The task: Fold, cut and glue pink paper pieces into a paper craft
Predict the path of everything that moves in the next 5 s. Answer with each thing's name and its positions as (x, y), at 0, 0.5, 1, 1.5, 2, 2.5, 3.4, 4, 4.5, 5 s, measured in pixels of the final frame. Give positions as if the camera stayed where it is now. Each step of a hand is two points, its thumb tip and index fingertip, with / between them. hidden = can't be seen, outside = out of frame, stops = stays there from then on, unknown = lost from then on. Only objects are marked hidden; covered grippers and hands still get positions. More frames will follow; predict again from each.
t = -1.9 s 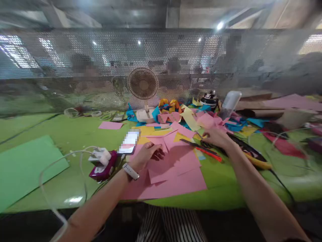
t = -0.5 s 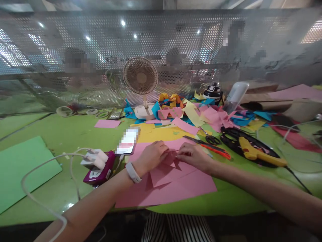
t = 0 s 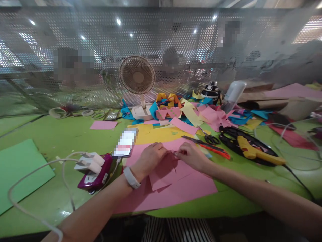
left hand: (167, 154)/(167, 155) (165, 154)/(166, 154) (166, 160)/(170, 158) (172, 174)/(175, 163) (173, 174)/(175, 162) (174, 174)/(176, 159) (174, 173)/(176, 159) (174, 173)/(176, 159) (176, 175)/(174, 163) (176, 175)/(175, 165)
right hand: (176, 153)/(181, 159) (176, 155)/(181, 159) (175, 152)/(181, 158) (172, 151)/(177, 155) (180, 173)/(175, 157) (179, 172)/(174, 156) (177, 171)/(174, 154) (177, 171)/(174, 155) (180, 169)/(177, 153) (175, 158)/(181, 159)

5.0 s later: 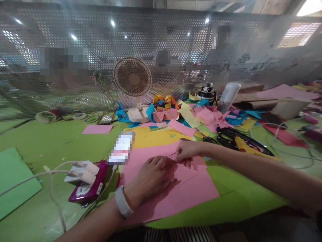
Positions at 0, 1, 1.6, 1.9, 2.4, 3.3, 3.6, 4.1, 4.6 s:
right hand: (174, 162)/(181, 163) (179, 163)/(185, 162) (179, 164)/(186, 162) (179, 165)/(187, 162) (178, 173)/(189, 171) (169, 164)/(172, 165) (170, 161)/(173, 162) (171, 157)/(170, 160) (171, 157)/(170, 157)

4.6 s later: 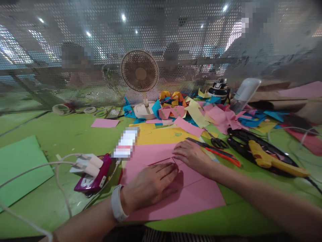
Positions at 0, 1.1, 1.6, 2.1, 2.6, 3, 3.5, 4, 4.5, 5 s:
left hand: (176, 191)/(180, 173) (176, 187)/(178, 166) (177, 187)/(177, 161) (177, 186)/(175, 166) (178, 188)/(175, 168) (177, 187)/(174, 168) (174, 187)/(174, 166) (173, 185)/(172, 172) stops
right hand: (175, 157)/(174, 157) (177, 156)/(174, 156) (178, 158)/(174, 157) (178, 159)/(174, 156) (180, 158)/(173, 156) (180, 173)/(176, 167) (179, 174)/(178, 171) (177, 159)/(180, 163) (175, 167)/(181, 169) (175, 166)/(182, 168)

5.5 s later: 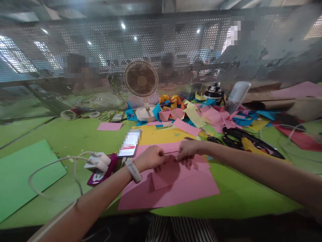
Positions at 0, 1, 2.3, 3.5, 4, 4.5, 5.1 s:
left hand: (173, 157)/(164, 164) (168, 164)/(159, 172) (168, 157)/(168, 154) (169, 157)/(168, 154) (170, 156)/(167, 155) (166, 156)/(169, 156) (167, 157)/(176, 152)
right hand: (174, 162)/(181, 165) (174, 163)/(182, 164) (179, 157)/(177, 154) (179, 152)/(174, 152) (179, 154)/(174, 153) (178, 153)/(174, 153) (180, 152)/(174, 151)

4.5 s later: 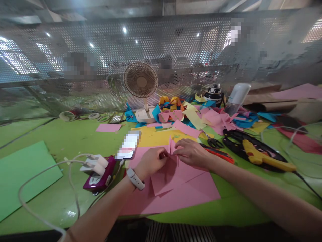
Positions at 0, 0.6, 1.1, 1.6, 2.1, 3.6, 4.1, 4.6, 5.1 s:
left hand: (165, 159)/(168, 158) (167, 160)/(176, 155) stops
right hand: (178, 156)/(174, 155) (180, 154)/(174, 153) (184, 156)/(174, 154) (182, 154)/(177, 153) (178, 154)/(177, 155) (184, 153)/(189, 152) (182, 153)/(183, 151) (184, 154)/(177, 156) (178, 153)/(178, 154)

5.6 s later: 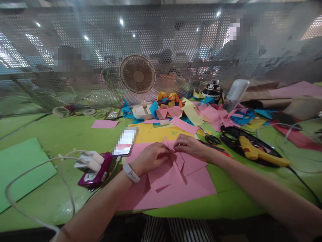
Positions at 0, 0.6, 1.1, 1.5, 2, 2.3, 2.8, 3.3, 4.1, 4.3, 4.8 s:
right hand: (175, 149)/(175, 151) (175, 146)/(176, 149) (174, 146)/(176, 148) (176, 145)/(174, 146) (175, 145)/(173, 146) (176, 145)/(174, 144) (175, 145)/(175, 146) (175, 145)/(175, 146) (174, 145)/(175, 145) (174, 146)/(175, 146) (176, 147)/(174, 142)

